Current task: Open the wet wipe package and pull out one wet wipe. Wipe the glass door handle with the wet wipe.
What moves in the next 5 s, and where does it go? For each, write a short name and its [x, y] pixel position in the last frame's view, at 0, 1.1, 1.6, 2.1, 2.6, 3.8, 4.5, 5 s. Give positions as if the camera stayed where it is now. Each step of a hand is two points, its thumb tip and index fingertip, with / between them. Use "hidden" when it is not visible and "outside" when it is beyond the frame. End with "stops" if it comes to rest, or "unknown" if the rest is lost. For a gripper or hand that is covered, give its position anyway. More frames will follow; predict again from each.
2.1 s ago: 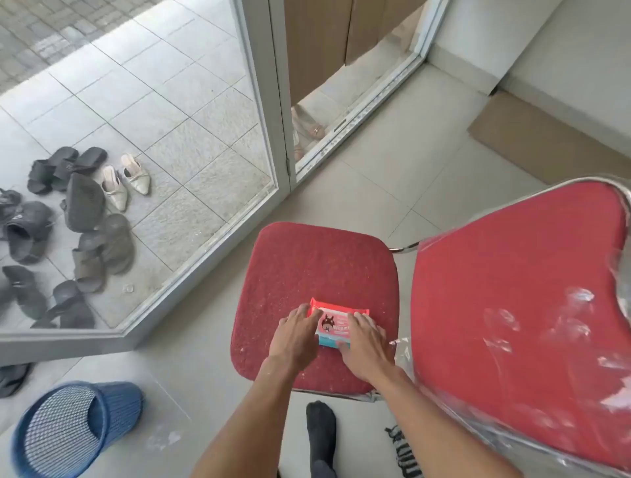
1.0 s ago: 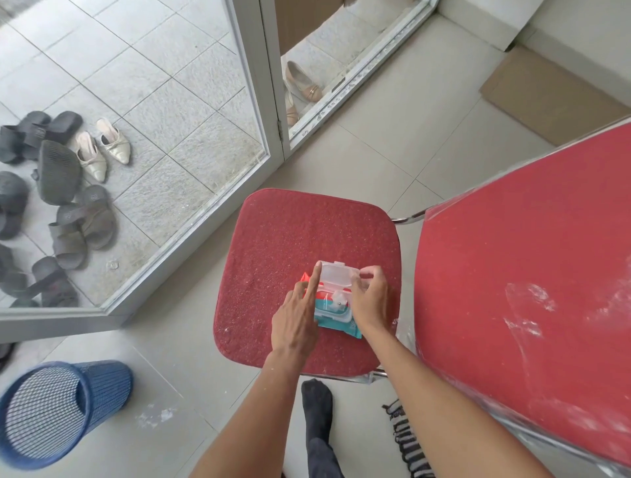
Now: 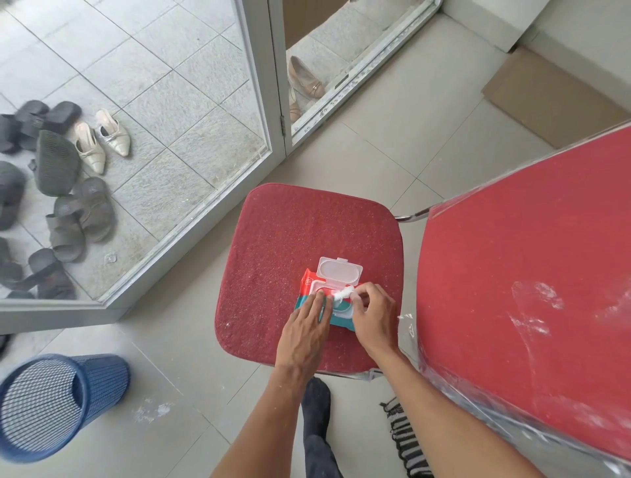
white wet wipe: [344, 294] [356, 313] [346, 315] [334, 318] [322, 321] hidden hidden hidden
left hand: [315, 328]/[330, 290] [312, 338]/[317, 306] [307, 353]/[317, 325] [313, 333]/[326, 297] [299, 322]/[312, 298] unknown
right hand: [356, 297]/[354, 301] [363, 294]/[371, 260] [358, 333]/[345, 306] [356, 343]/[344, 303] [335, 315]/[328, 297] unknown

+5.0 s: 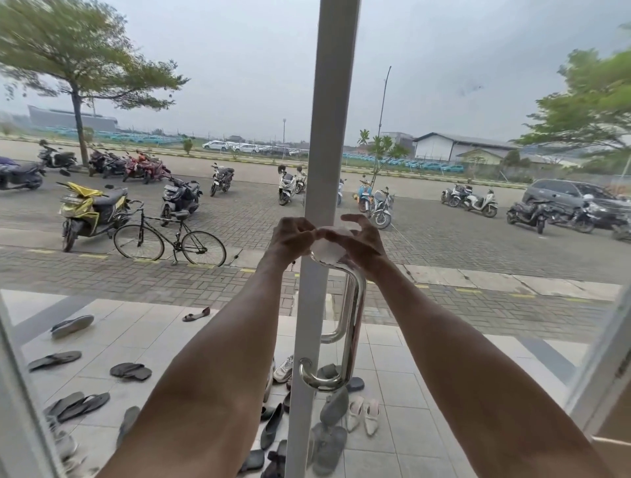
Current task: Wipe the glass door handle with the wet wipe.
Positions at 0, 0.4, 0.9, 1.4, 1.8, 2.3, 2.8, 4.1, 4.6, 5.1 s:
white wet wipe: [328, 247] [329, 242] [328, 233] [324, 236] [319, 238] [319, 252] [319, 257] [314, 251] [316, 251] [320, 256]
left hand: [322, 233]/[317, 235] [315, 232]/[315, 230] [315, 224]/[310, 224] [311, 236]/[311, 232] [291, 248]/[289, 248] [307, 267]/[301, 266] [311, 260]/[310, 263] [324, 252]/[307, 252] [323, 254]/[310, 252] [323, 259]/[314, 260]
right hand: [322, 233]/[341, 221] [338, 235]/[346, 236] [329, 221]/[336, 221] [328, 221]/[334, 221] [342, 225]/[349, 229] [342, 232]/[345, 233] [312, 258]/[323, 255] [316, 251]/[321, 258] [313, 253]/[323, 261] [322, 258]/[333, 268]

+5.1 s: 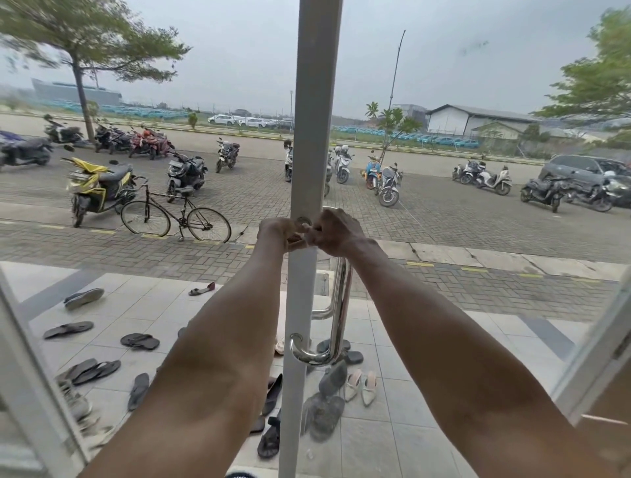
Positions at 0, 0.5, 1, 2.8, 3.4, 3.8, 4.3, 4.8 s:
white wet wipe: [306, 233] [307, 229] [312, 234] [310, 233] [311, 233] [310, 232] [313, 234] [318, 239]
left hand: [310, 235]/[302, 237] [310, 235]/[300, 233] [312, 237]/[303, 241] [304, 225]/[305, 225] [315, 233]/[294, 230] [314, 234]/[295, 228] [312, 228]/[297, 227] [301, 242]/[310, 226]
right hand: [307, 234]/[318, 245] [304, 232]/[316, 241] [313, 237]/[324, 244] [314, 241]/[321, 242] [308, 236]/[316, 244] [311, 238]/[321, 243] [314, 235]/[320, 244] [318, 245]/[325, 243]

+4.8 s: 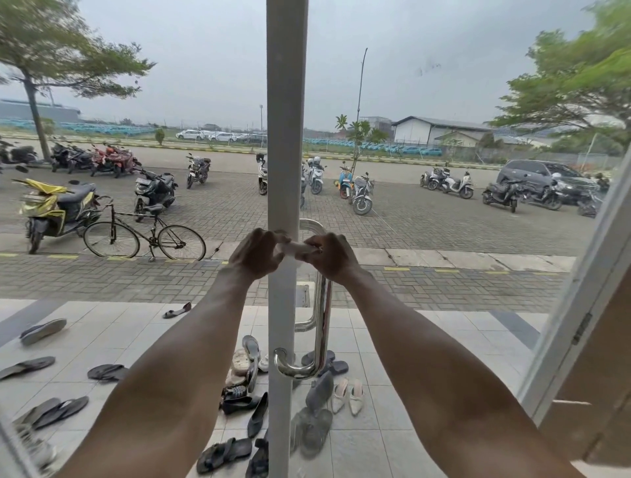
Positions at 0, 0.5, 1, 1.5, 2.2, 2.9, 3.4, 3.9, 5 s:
white wet wipe: [297, 251] [300, 252] [301, 252] [300, 251] [302, 255] [300, 260] [309, 264] [316, 271] [316, 266]
left hand: [280, 256]/[288, 239] [287, 260]/[285, 245] [288, 259]/[291, 242] [291, 257]/[295, 242] [293, 261]/[297, 244] [298, 261]/[298, 242] [287, 259]/[297, 245] [290, 259]/[297, 246] [305, 263]/[304, 246]
right hand: [297, 257]/[303, 255] [300, 254]/[307, 245] [304, 259]/[308, 249] [306, 256]/[305, 240] [306, 258]/[303, 249] [301, 258]/[305, 249] [314, 266]/[319, 255] [319, 271]/[326, 264] [319, 268]/[324, 264]

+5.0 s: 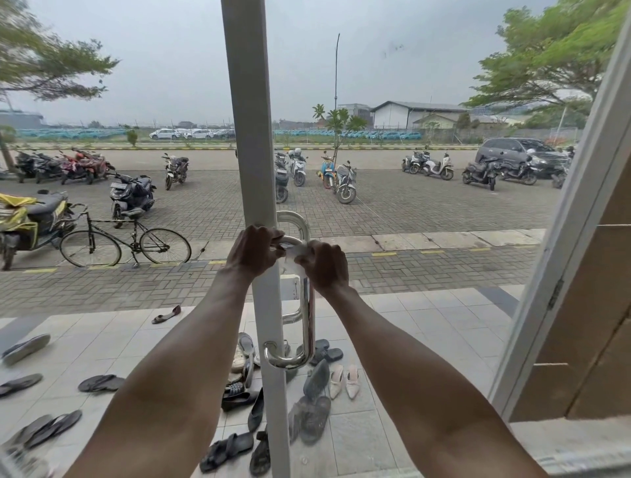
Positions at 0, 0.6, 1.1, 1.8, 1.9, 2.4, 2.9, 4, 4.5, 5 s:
white wet wipe: [296, 256] [298, 268] [302, 308] [300, 317] [301, 307] [302, 329] [298, 316] [307, 343] [307, 350] [296, 365]
right hand: [299, 258]/[304, 254] [301, 264]/[308, 265] [305, 304]/[310, 305] [305, 314]/[310, 316] [304, 303]/[310, 305] [304, 328]/[307, 328] [303, 312]/[309, 315] [301, 340]/[308, 343] [304, 343]/[307, 345] [303, 357]/[304, 364]

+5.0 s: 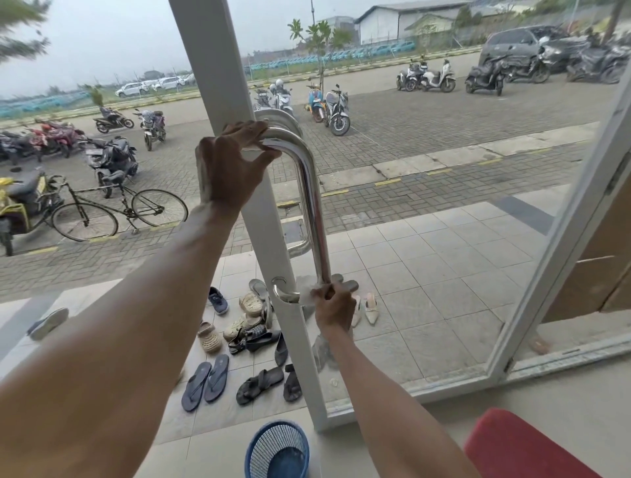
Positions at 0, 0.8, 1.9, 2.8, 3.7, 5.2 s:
white wet wipe: [312, 297] [300, 292] [288, 292] [277, 282] [276, 287] [283, 292]
right hand: [318, 287]/[321, 294] [304, 287]/[307, 293] [288, 284]/[287, 297] [276, 272]/[274, 293] [272, 279]/[279, 292] [278, 289]/[293, 297]

